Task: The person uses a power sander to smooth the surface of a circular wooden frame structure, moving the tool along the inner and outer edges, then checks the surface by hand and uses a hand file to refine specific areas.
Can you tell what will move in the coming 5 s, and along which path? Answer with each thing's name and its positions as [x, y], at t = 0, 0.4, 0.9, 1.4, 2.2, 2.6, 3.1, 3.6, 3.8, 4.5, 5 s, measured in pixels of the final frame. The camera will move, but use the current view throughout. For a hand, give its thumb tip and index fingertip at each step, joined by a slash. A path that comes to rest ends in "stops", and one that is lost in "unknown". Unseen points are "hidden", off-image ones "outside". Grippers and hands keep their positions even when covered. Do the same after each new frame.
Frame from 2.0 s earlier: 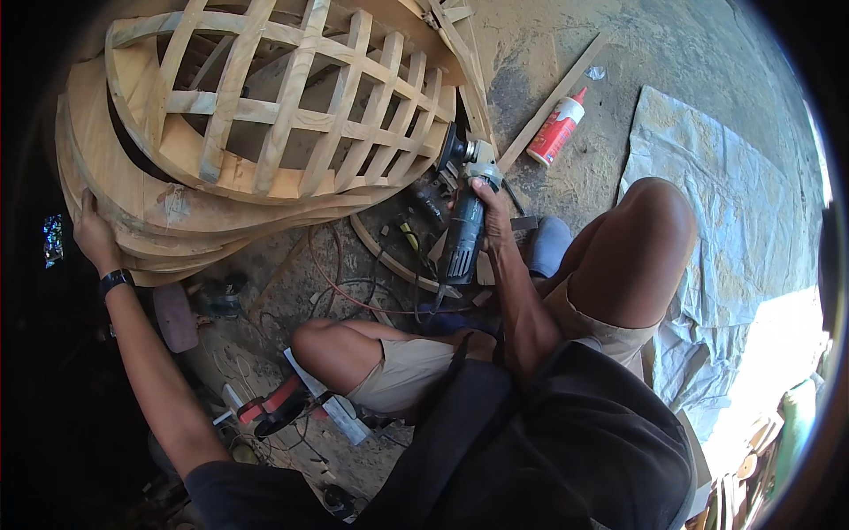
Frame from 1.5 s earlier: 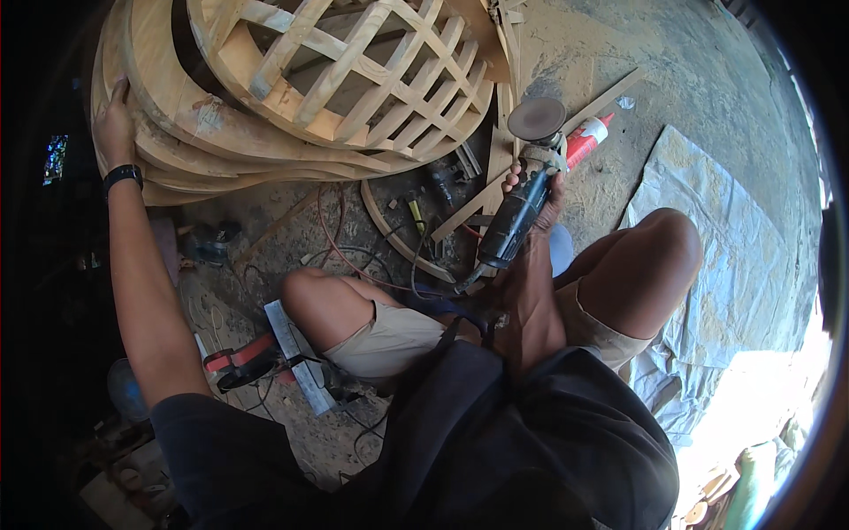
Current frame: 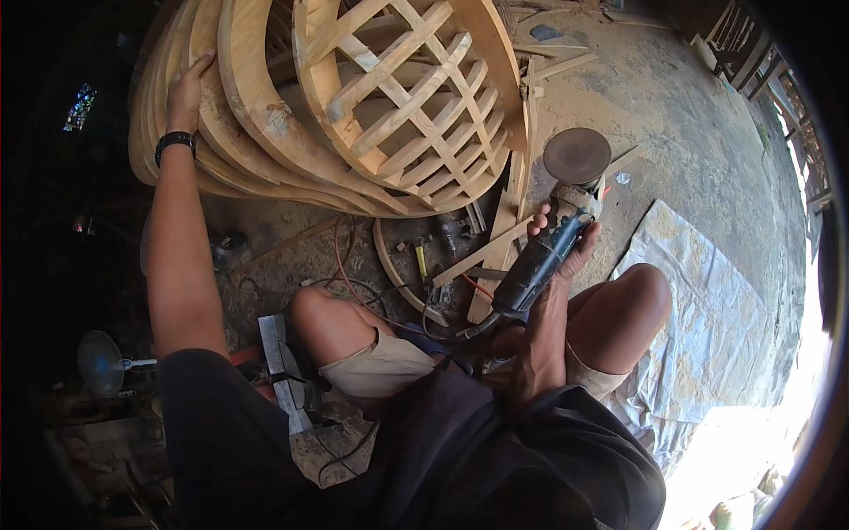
dark teal angle grinder with sanding disc: [549, 242] [566, 238] stops
left hand: [212, 50]/[219, 51] [219, 53]/[225, 53] [214, 52]/[195, 58] [303, 29]/[308, 20] [267, 25]/[267, 17] [242, 45]/[246, 25] [296, 13]/outside outside outside [265, 14]/[228, 10] [269, 9]/[240, 15]
right hand: [604, 229]/[562, 197] [621, 235]/[579, 197] [616, 234]/[585, 200] stops

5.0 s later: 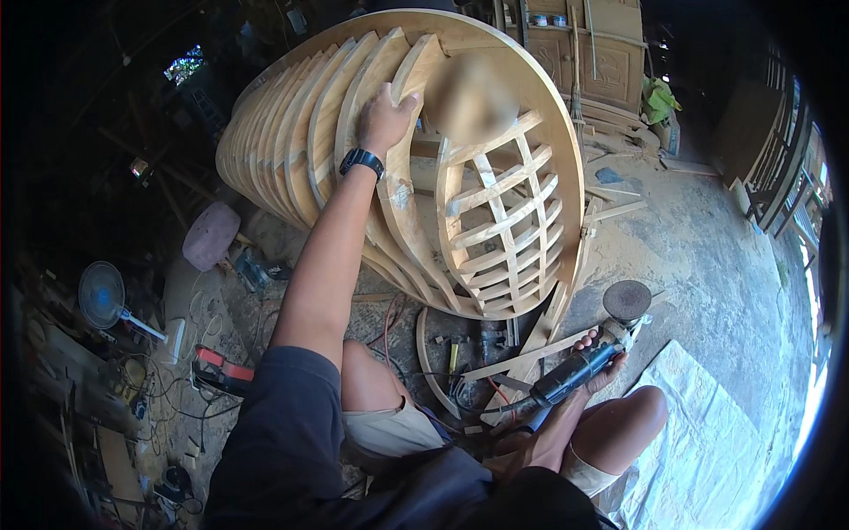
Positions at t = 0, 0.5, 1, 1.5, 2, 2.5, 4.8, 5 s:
dark teal angle grinder with sanding disc: [590, 358] [587, 360] [591, 361] [571, 350] [618, 356] [675, 357] [634, 345] [634, 345]
left hand: [417, 95]/[389, 84] [419, 92]/[391, 82] [416, 91]/[385, 78] [389, 98]/[370, 86] [412, 96]/[379, 86] [421, 90]/[388, 78] [415, 92]/[401, 86] [407, 98]/[407, 106]
right hand: [625, 356]/[606, 329] [627, 362]/[608, 329] [627, 364]/[603, 332] [611, 342]/[587, 328] [661, 363]/[630, 326] [715, 365]/[699, 326] [620, 376]/[625, 383] [633, 323]/[634, 324]

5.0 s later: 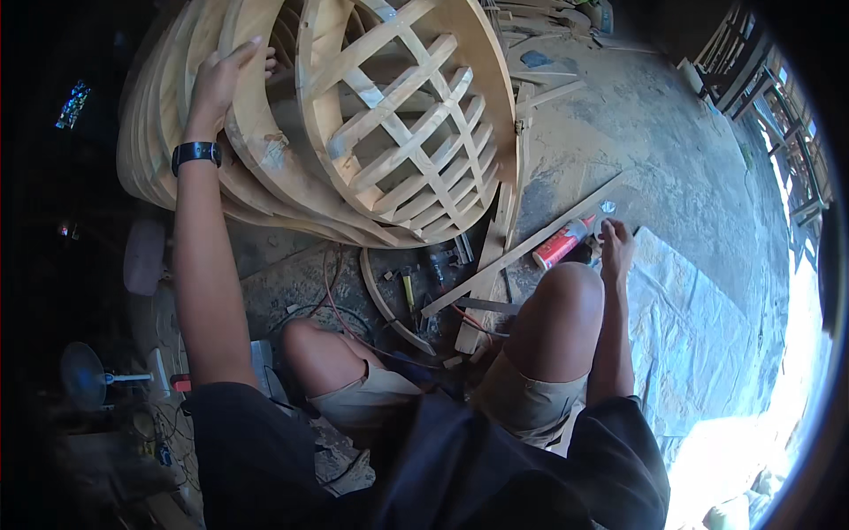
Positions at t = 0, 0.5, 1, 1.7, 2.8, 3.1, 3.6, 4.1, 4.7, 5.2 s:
left hand: [258, 37]/[266, 44] [259, 36]/[266, 42] [242, 43]/[254, 51] [255, 51]/[253, 56] [241, 35]/[259, 51] [244, 31]/[257, 46] stops
right hand: [602, 221]/[603, 221] [522, 130]/[515, 132] [463, 179]/[466, 175] [470, 230]/[478, 221] [468, 226]/[465, 203] [466, 224]/[467, 204] [465, 226]/[466, 205] [464, 228]/[463, 205] stops

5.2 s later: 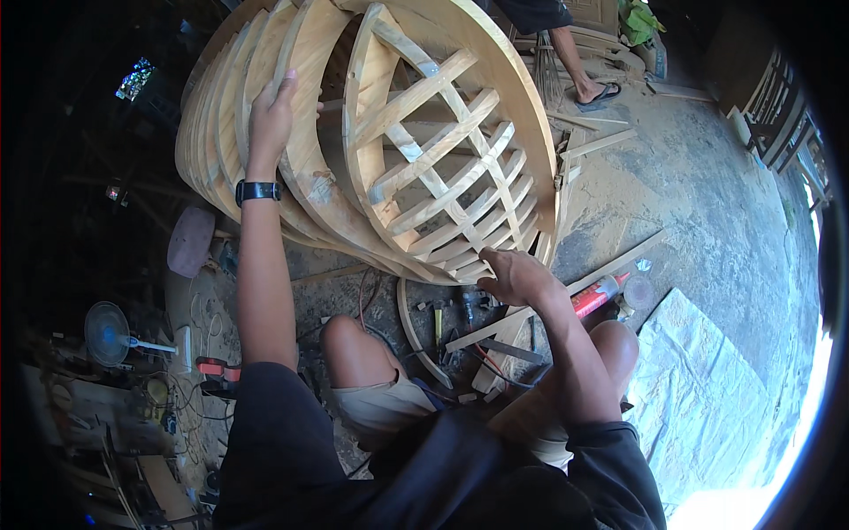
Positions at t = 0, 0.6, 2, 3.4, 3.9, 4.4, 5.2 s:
right hand: [486, 283]/[487, 259] [497, 272]/[500, 246] [498, 276]/[504, 252] [517, 291]/[524, 281] [448, 403]/[452, 402] [476, 405]/[482, 402] [489, 383]/[492, 383]

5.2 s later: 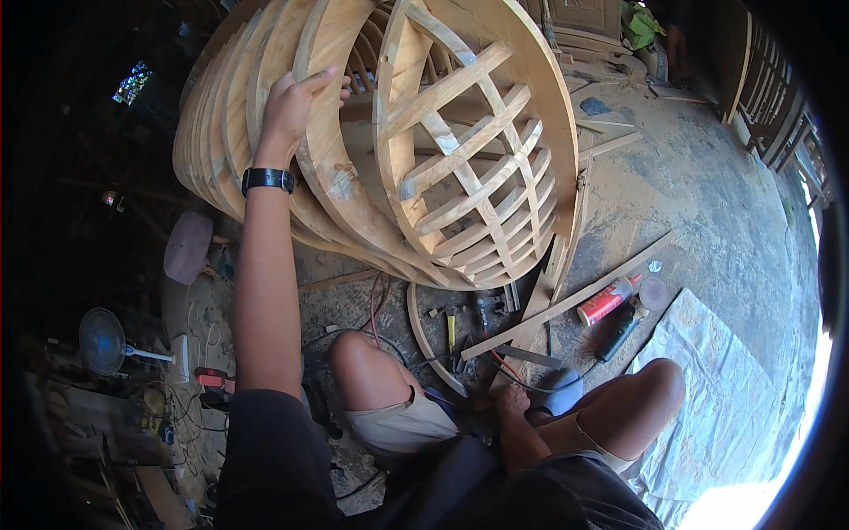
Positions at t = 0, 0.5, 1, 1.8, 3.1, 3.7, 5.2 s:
curved wooden strip: [423, 343] [423, 343] [423, 343] [461, 380] [636, 119] [716, 164] [496, 73]
right hand: [504, 390]/[507, 391] [490, 380]/[492, 381] [454, 382]/[456, 375] [487, 380]/[484, 373] [657, 244]/[652, 242] [695, 252]/[680, 255] [547, 165]/[556, 156]

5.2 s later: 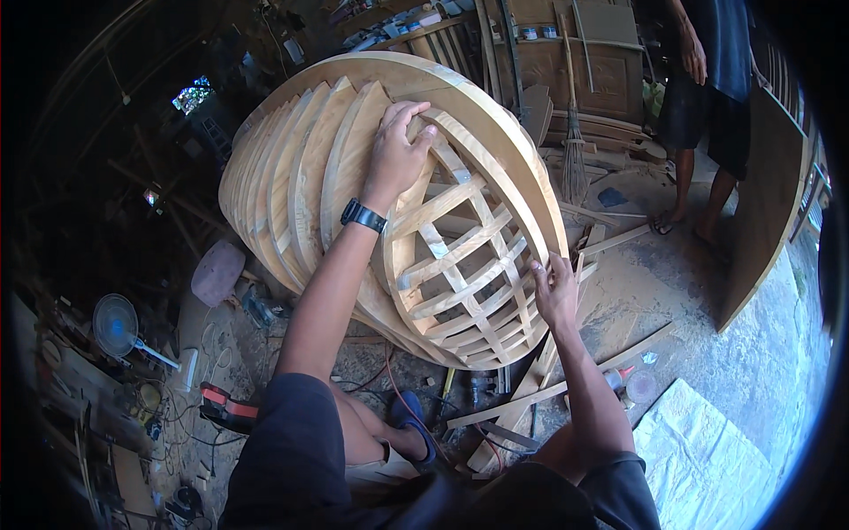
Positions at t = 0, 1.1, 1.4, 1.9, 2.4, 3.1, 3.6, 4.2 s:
curved wooden strip: [500, 176] [506, 158] [506, 154] [502, 147] [511, 155] [517, 170] [502, 152] [508, 170]
left hand: [433, 127]/[428, 106] [459, 128]/[423, 95] [460, 124]/[414, 105] [464, 118]/[428, 120] [465, 113]/[440, 117] [460, 116]/[438, 120] [461, 121]/[429, 116] [450, 114]/[441, 113]
right hand: [538, 263]/[549, 254] [540, 252]/[553, 245] [539, 249]/[550, 245] [542, 239]/[550, 230] [545, 234]/[557, 220] [540, 239]/[570, 213] stops

